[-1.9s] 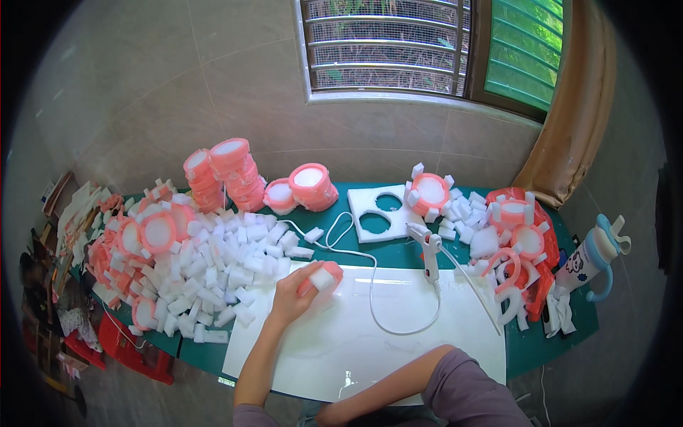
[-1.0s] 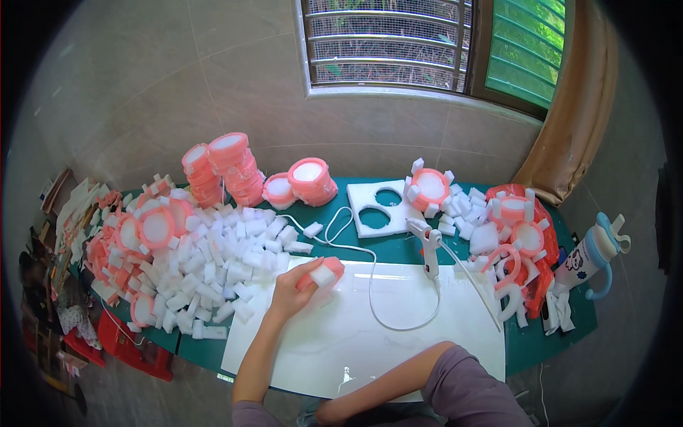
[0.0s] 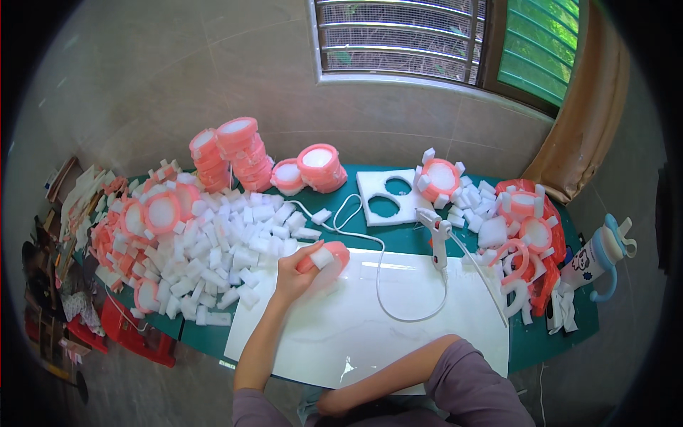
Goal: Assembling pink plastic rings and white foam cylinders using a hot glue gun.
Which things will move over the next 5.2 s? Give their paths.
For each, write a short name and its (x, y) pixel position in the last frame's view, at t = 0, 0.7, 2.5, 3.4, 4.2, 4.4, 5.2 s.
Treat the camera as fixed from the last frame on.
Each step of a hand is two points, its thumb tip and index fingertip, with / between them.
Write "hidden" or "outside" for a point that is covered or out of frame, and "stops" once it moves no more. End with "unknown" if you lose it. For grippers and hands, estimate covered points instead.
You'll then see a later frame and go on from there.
pink foam ring with white center and tabs: (327, 259) (310, 254) (318, 247) (334, 252) (339, 264) (340, 264) (346, 269)
white hot glue gun: (439, 231) (439, 231) (439, 231) (439, 231) (439, 226) (433, 242) (389, 288)
left hand: (322, 264)/(320, 242) (308, 245)/(298, 224) (316, 259)/(288, 216) (325, 260)/(318, 240) (332, 271)/(330, 250) (334, 273)/(332, 253) (343, 283)/(340, 269)

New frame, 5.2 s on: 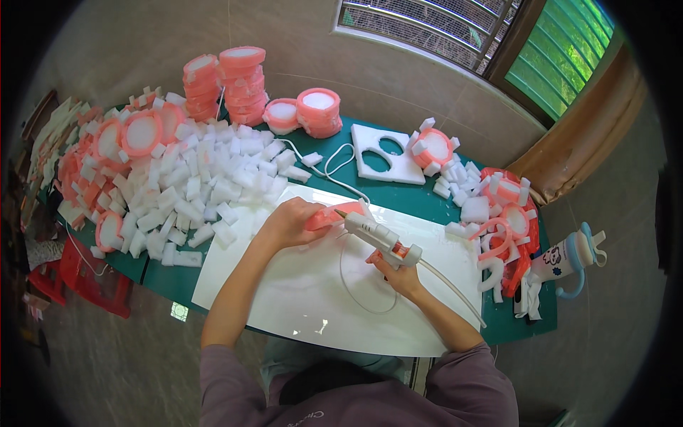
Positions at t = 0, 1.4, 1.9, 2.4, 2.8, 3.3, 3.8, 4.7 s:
pink foam ring with white center and tabs: (334, 216) (330, 206) (317, 189) (315, 189) (317, 193) (317, 196) (331, 201) (332, 198)
white hot glue gun: (380, 240) (378, 240) (426, 191) (422, 184) stops
left hand: (329, 230)/(327, 215) (322, 222)/(320, 210) (311, 205)/(307, 189) (307, 205)/(304, 189) (306, 207)/(305, 192) (308, 209)/(307, 193) (322, 216)/(319, 205) (324, 212)/(320, 203)
right hand: (370, 261)/(374, 251) (372, 262)/(368, 258) (415, 201)/(417, 200) (410, 193)/(419, 190) (415, 214)/(418, 203) (414, 216)/(422, 204) (360, 291)/(352, 275) (252, 407)/(246, 413)

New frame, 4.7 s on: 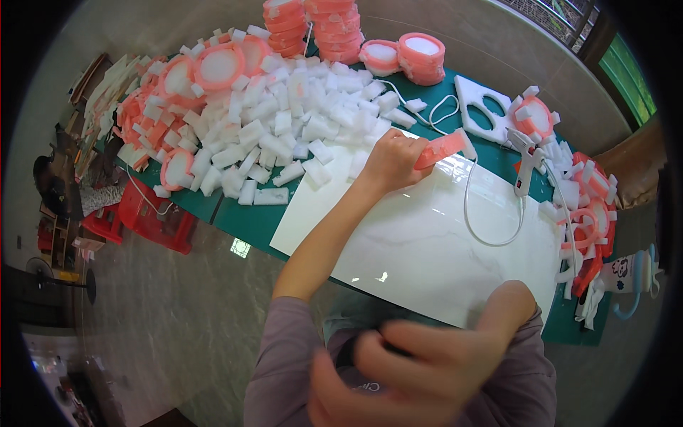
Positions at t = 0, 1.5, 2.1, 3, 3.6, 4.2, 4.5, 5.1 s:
pink foam ring with white center and tabs: (440, 151) (422, 141) (412, 149) (414, 149) (410, 148) (422, 149) stops
small white foam block: hidden (422, 99) (433, 132) (436, 140) (430, 140) (426, 144) (422, 149) (417, 147)
left hand: (429, 164)/(427, 154) (426, 154)/(421, 136) (420, 156)/(412, 143) (420, 160)/(427, 118) (416, 155)/(420, 120) (415, 157)/(421, 124) (409, 162)/(422, 125) (404, 162)/(418, 125)
right hand: (347, 386)/(343, 397) (444, 105)/(427, 98) (437, 149)/(436, 125) (432, 158)/(429, 136) (425, 158)/(424, 141) (421, 154)/(424, 144) (406, 164)/(421, 144) (403, 165)/(417, 143)

